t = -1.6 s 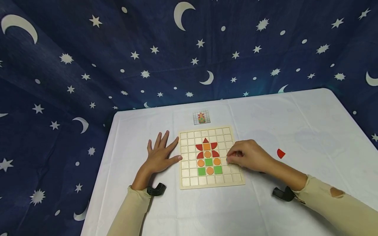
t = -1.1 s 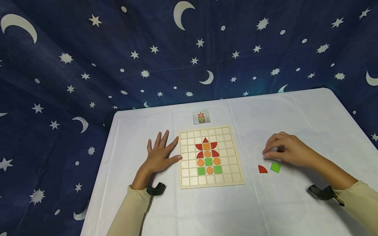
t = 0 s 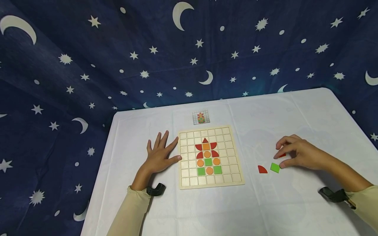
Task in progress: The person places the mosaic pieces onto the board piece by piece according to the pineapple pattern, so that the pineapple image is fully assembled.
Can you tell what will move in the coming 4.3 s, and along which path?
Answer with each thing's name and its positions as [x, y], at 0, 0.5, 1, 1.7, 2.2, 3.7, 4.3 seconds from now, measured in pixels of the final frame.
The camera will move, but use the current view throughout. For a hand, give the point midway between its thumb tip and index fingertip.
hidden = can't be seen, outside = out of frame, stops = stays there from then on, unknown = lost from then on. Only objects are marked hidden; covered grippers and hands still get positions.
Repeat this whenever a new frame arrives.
green square tile: [275, 168] [274, 167] [273, 162] [237, 161] [214, 171] [211, 179] [211, 179]
right hand: [279, 164] [276, 167] [276, 165] [238, 162] [216, 172] [214, 182] [233, 170]

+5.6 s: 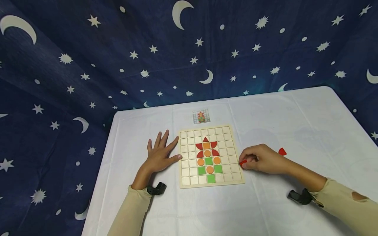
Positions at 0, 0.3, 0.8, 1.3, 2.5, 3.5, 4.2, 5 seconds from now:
red quarter-circle tile: [243, 164] [230, 170] [219, 177] stops
red quarter-circle tile: [282, 152] [282, 152] [282, 152] [282, 152] [282, 152] [282, 152] [251, 156] [205, 175]
right hand: [243, 167] [231, 172] [222, 178] [221, 179] [233, 170] [284, 155] [250, 157] [206, 178]

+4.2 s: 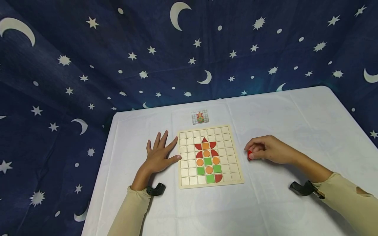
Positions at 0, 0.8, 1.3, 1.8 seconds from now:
red quarter-circle tile: [250, 155] [204, 175] [201, 179] hidden
right hand: [249, 156] [205, 178] [203, 182] unknown

